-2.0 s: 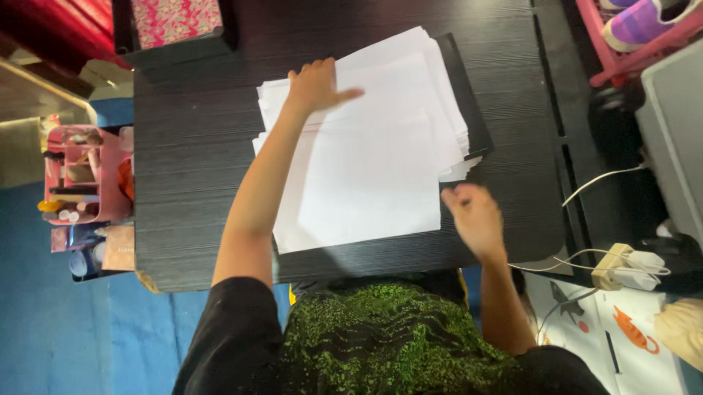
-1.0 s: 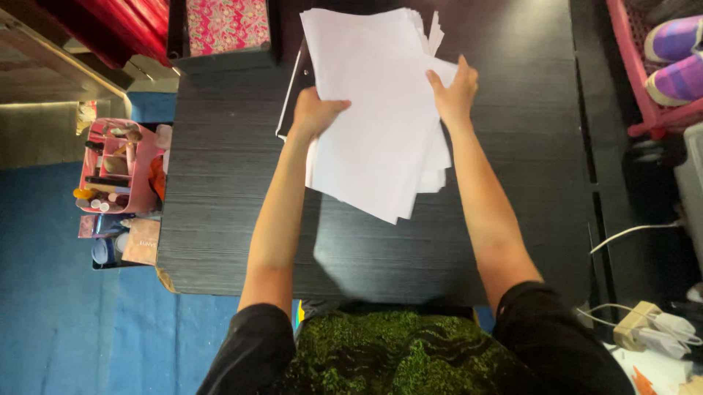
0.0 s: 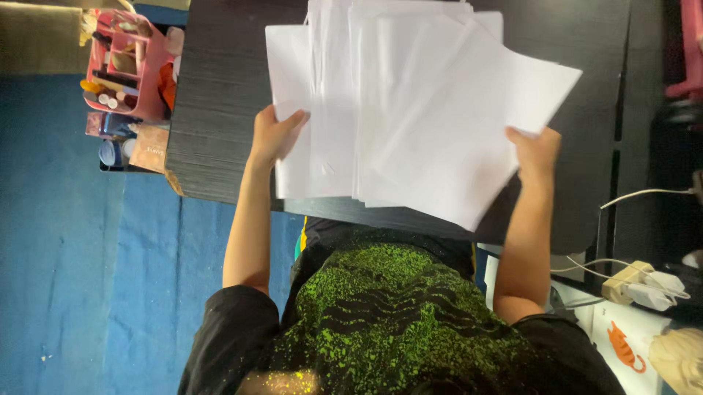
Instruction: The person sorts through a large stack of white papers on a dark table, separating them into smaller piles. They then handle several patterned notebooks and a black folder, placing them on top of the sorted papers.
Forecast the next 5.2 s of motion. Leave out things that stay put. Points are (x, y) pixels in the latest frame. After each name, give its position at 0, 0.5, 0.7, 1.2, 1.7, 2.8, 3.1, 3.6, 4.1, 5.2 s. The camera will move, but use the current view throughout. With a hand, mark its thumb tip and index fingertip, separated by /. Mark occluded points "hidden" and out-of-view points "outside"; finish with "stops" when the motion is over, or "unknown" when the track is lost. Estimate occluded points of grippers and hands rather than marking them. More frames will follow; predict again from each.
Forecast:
stack of white papers: (401, 110) (391, 116) (365, 116) (287, 128) (330, 115) (402, 116) (396, 114) (407, 119) (412, 97) (412, 108)
left hand: (304, 114)/(302, 110) (352, 117)/(346, 110) (327, 131)/(323, 119) (252, 148)/(246, 142) (279, 116)/(282, 114) (346, 121)/(300, 101) (399, 122)/(368, 85) (400, 124)/(381, 84) (384, 122)/(381, 94) (359, 183)/(351, 145)
right hand: (509, 131)/(519, 123) (437, 126)/(444, 115) (430, 109)/(424, 109) (405, 51)/(407, 12) outside (562, 121)/(592, 115) (523, 141)/(556, 123) (455, 145)/(474, 112) (410, 164)/(411, 128) (413, 216)/(413, 183)

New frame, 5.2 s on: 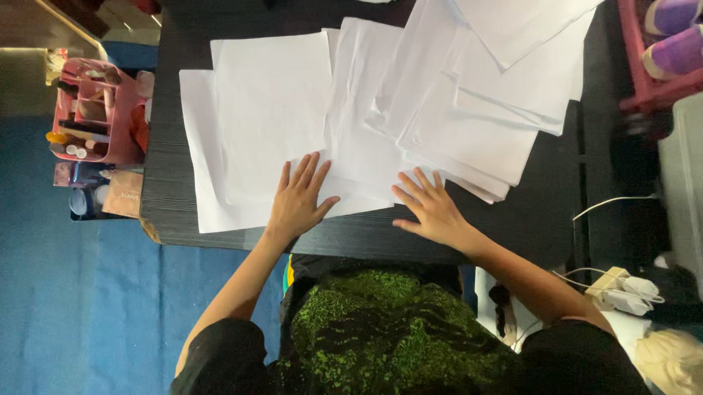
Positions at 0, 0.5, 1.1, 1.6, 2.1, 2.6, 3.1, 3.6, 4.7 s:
stack of white papers: (379, 121) (380, 122) (374, 104) (380, 69) (384, 81) (381, 121) (381, 121) (375, 88) (386, 120)
pink floral notebook: outside outside outside outside outside (368, 147) (284, 146) stops
brown batik notebook: hidden hidden hidden hidden hidden (435, 162) (368, 194) stops
black floral notebook: hidden hidden hidden hidden hidden (434, 219) (460, 177) stops
left hand: (337, 196)/(326, 160) (350, 172)/(340, 143) outside outside outside (324, 158)/(327, 148) (320, 177)/(311, 122) (337, 346)/(468, 332) outside
right hand: (395, 224)/(392, 192) (409, 169)/(411, 148) (419, 174)/(426, 146) (388, 188)/(389, 160) (390, 178)/(396, 150) (442, 184)/(443, 167) (489, 87)/(514, 60) (449, 67)/(475, 52) (454, 33)/(477, 18)

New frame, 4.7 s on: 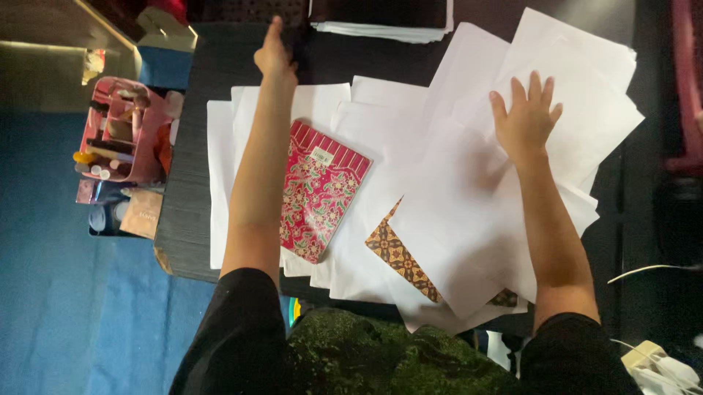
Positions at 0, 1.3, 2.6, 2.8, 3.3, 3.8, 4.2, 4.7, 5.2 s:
stack of white papers: (417, 176) (435, 171) stops
black folder with papers: (381, 15) (381, 15) outside outside outside outside outside outside (441, 227)
black perforated tray: (247, 16) (348, 107) outside outside stops
small colorful box: hidden (430, 63) outside outside outside outside outside outside hidden
left hand: (278, 12)/(282, 36) (258, 179)/(269, 147) (396, 40)/outside (377, 42)/outside outside (335, 32)/outside outside/(237, 27) outside (320, 215)/(309, 191)
right hand: (492, 98)/(516, 85) (494, 115)/(472, 110) outside/(689, 0) outside (573, 37)/(592, 46) (559, 38)/(586, 40) (552, 38)/(595, 16) (480, 115)/(478, 95) (498, 249)/(484, 232)

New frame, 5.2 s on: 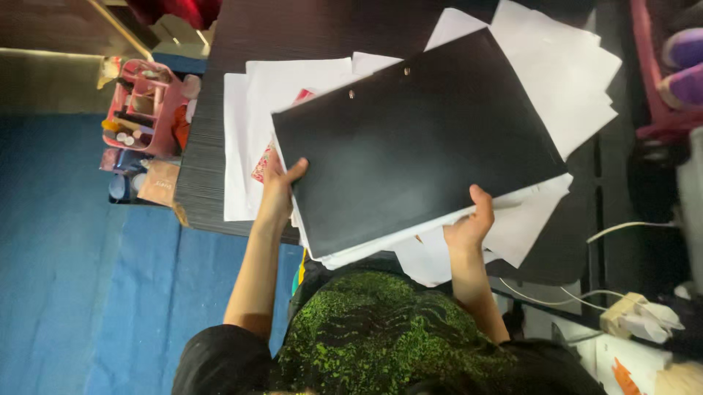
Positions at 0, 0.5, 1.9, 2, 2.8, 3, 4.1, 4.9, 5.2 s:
black folder with papers: (417, 145) (422, 164) (383, 191) (384, 194) (387, 153) (367, 92) outside outside outside
left hand: (309, 161)/(299, 142) (387, 231)/(392, 213) (317, 204)/(280, 185) (319, 204)/(293, 193) (295, 185)/(274, 171) (275, 136)/(266, 125) (315, 33)/outside outside (324, 68)/(323, 31)
right hand: (479, 189)/(467, 177) (509, 205)/(479, 190) (456, 206)/(466, 207) (455, 213)/(463, 199) (462, 186)/(471, 186) (460, 125)/(466, 109) outside outside (444, 103)/(465, 47)

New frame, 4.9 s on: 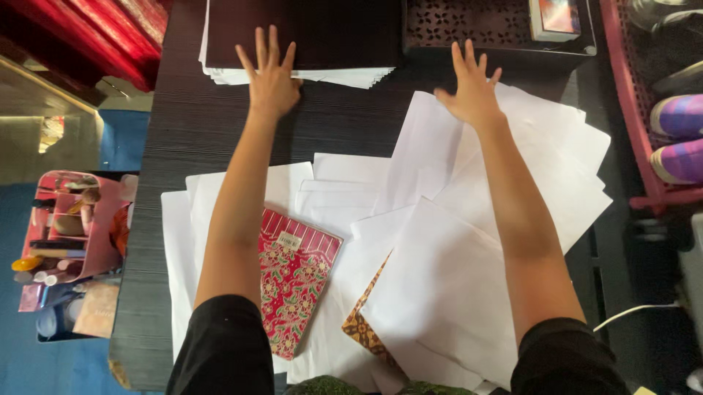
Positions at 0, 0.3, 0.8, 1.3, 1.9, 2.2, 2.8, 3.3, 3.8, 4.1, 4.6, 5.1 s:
stack of white papers: (395, 225) (395, 225) (392, 231) (388, 260) (372, 328) stops
black folder with papers: (302, 27) (283, 192) stops
pink floral notebook: (288, 280) (288, 280) (285, 243) (284, 253) (280, 268) (282, 272) (304, 268) (303, 282) (288, 290) (288, 290) (303, 287) (308, 307)
brown batik notebook: (365, 331) (365, 331) (365, 331) (365, 331) (365, 331) (388, 319) (401, 328) (426, 344) (380, 336) (363, 337) (412, 299) (420, 300)
left hand: (303, 86)/(296, 43) (304, 179)/(302, 145) (294, 271)/(259, 246) (274, 278)/(226, 259) (243, 291)/(231, 287) (243, 300)/(234, 285) (283, 294)/(263, 278) (351, 318)/(338, 293) (337, 316)/(339, 295) (317, 321)/(319, 297) (296, 290)/(250, 268) (282, 311)/(273, 286)
right hand: (437, 96)/(457, 44) (431, 217)/(447, 168) (401, 329)/(422, 294) (396, 311)/(407, 279) (421, 273)/(436, 253) (435, 306)/(446, 315) (400, 328)/(468, 298) (451, 349)/(444, 333) (410, 364)/(407, 336) (400, 350)/(422, 303) (422, 308)/(423, 301) (428, 313)/(433, 316)

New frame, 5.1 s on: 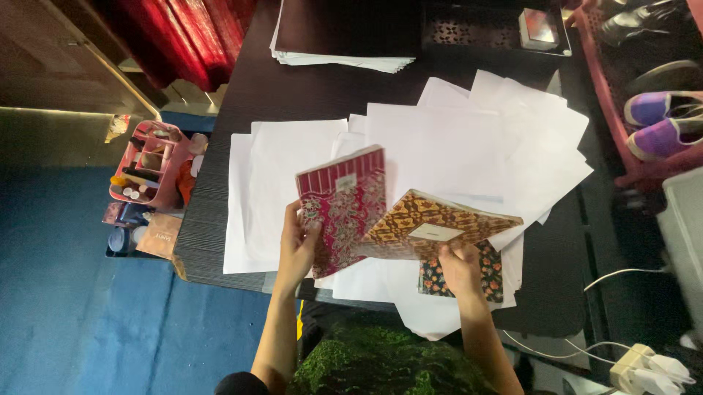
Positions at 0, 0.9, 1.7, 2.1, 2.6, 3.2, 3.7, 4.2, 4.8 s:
pink floral notebook: (343, 211) (390, 217) (389, 213) (390, 205) (371, 208) (351, 183) (379, 176) (371, 204) hidden
brown batik notebook: (439, 227) (396, 231) (394, 229) (392, 227) (377, 233) (355, 223) (395, 171) (375, 208) (338, 106)
black floral notebook: (461, 269) (461, 269) (459, 253) (500, 263) (470, 242) (482, 222) (380, 216) (378, 234) (395, 159)
left hand: (318, 222)/(311, 202) (374, 253)/(346, 234) (363, 242)/(363, 235) (361, 235)/(365, 231) (349, 239)/(353, 237) (324, 226)/(326, 225) (345, 237)/(344, 219) (357, 246)/(352, 235) (361, 182)/(360, 174)
right hand: (445, 248)/(450, 249) (463, 239)/(471, 226) (479, 255)/(500, 246) (536, 282)/(547, 263) (490, 258)/(488, 242) (503, 244)/(502, 228) (410, 216)/(419, 198) (409, 242)/(410, 226) (419, 223)/(420, 201)

